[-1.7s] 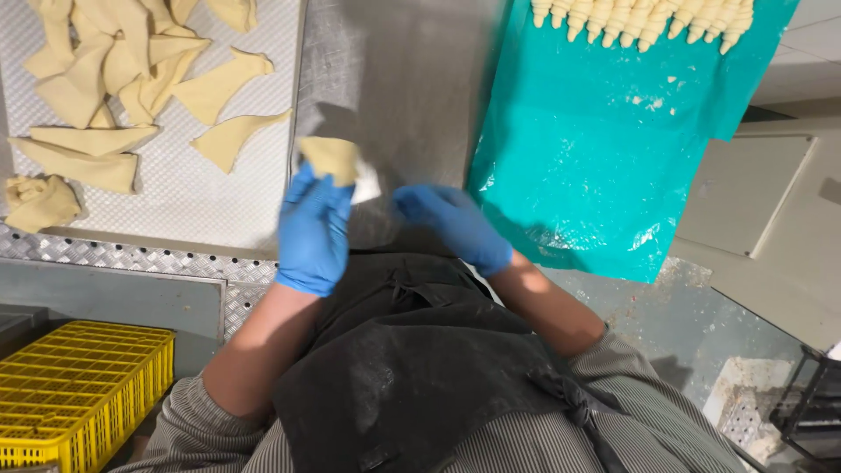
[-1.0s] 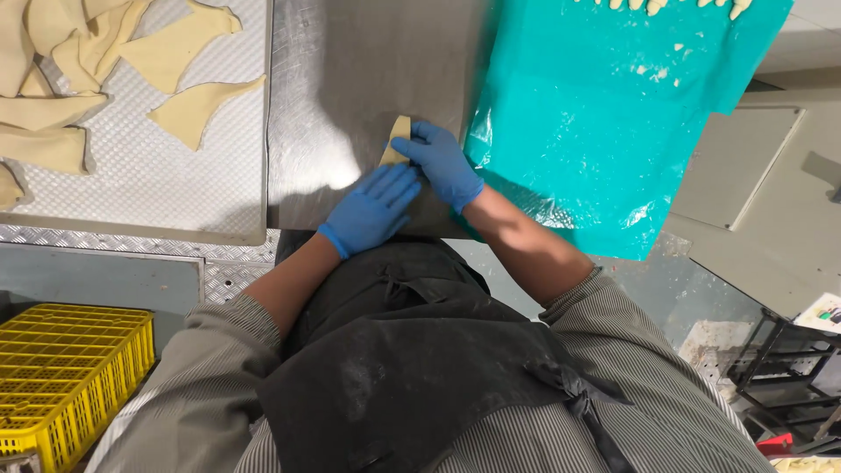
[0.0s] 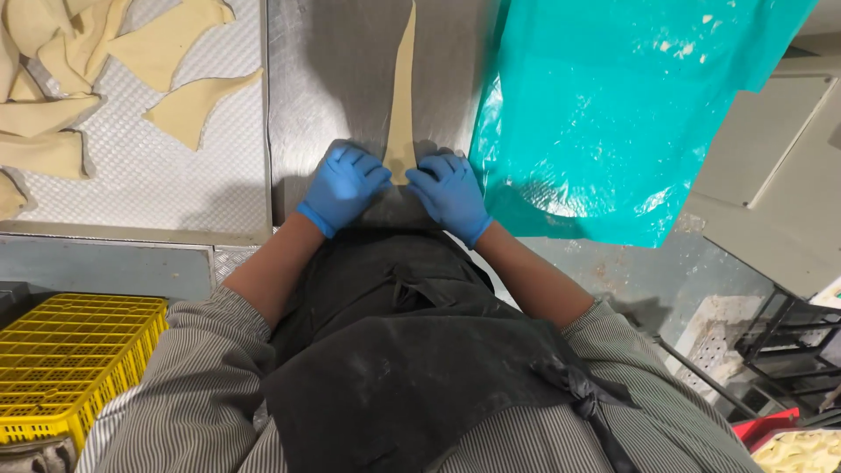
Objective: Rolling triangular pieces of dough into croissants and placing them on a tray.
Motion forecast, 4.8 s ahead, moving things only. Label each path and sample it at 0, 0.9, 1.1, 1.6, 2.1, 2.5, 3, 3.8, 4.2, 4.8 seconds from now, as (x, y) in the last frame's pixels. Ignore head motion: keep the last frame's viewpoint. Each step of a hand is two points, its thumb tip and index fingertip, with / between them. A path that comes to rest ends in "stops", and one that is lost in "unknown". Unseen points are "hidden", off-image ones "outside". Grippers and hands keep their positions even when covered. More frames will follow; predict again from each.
triangular croissant dough piece: (401, 118) (407, 106) (406, 103) (416, 164) (475, 185) (526, 192) (557, 185) (545, 174) outside outside
left hand: (383, 186)/(384, 178) (388, 165)/(390, 120) (364, 167)/(349, 121) (383, 166)/(381, 140) (425, 183)/(437, 165) (444, 183)/(453, 172) (482, 172)/(492, 163) (484, 163)/(485, 124) (371, 143)/(372, 122) (177, 121)/(154, 89)
right hand: (414, 191)/(409, 173) (400, 180)/(408, 135) (396, 184)/(393, 142) (442, 147)/(423, 127) (495, 196)/(471, 154) (536, 204)/(514, 157) (563, 206)/(537, 160) (549, 183)/(529, 148) outside (661, 35)/(684, 12)

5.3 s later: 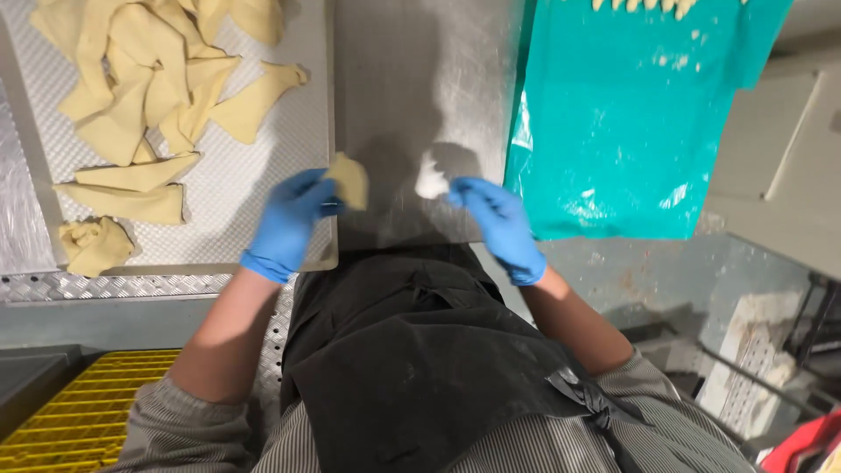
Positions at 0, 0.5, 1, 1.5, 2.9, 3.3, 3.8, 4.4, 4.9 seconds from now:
triangular croissant dough piece: (347, 180) (425, 143) (422, 159) (424, 150) (452, 215) (505, 222) (570, 224) (563, 216) (544, 213)
left hand: (325, 184)/(334, 176) (406, 173)/(403, 153) (397, 192)/(396, 186) (405, 207)/(415, 170) (408, 206)/(414, 191) (465, 222)/(471, 211) (516, 213)/(519, 201) (528, 211)/(533, 197) (531, 206)/(539, 185)
right hand: (470, 193)/(459, 181) (439, 167)/(434, 157) (423, 196)/(424, 188) (412, 211)/(423, 177) (480, 222)/(470, 191) (528, 239)/(511, 199) (598, 232)/(571, 197) (589, 222)/(563, 190) (574, 212)/(553, 184)

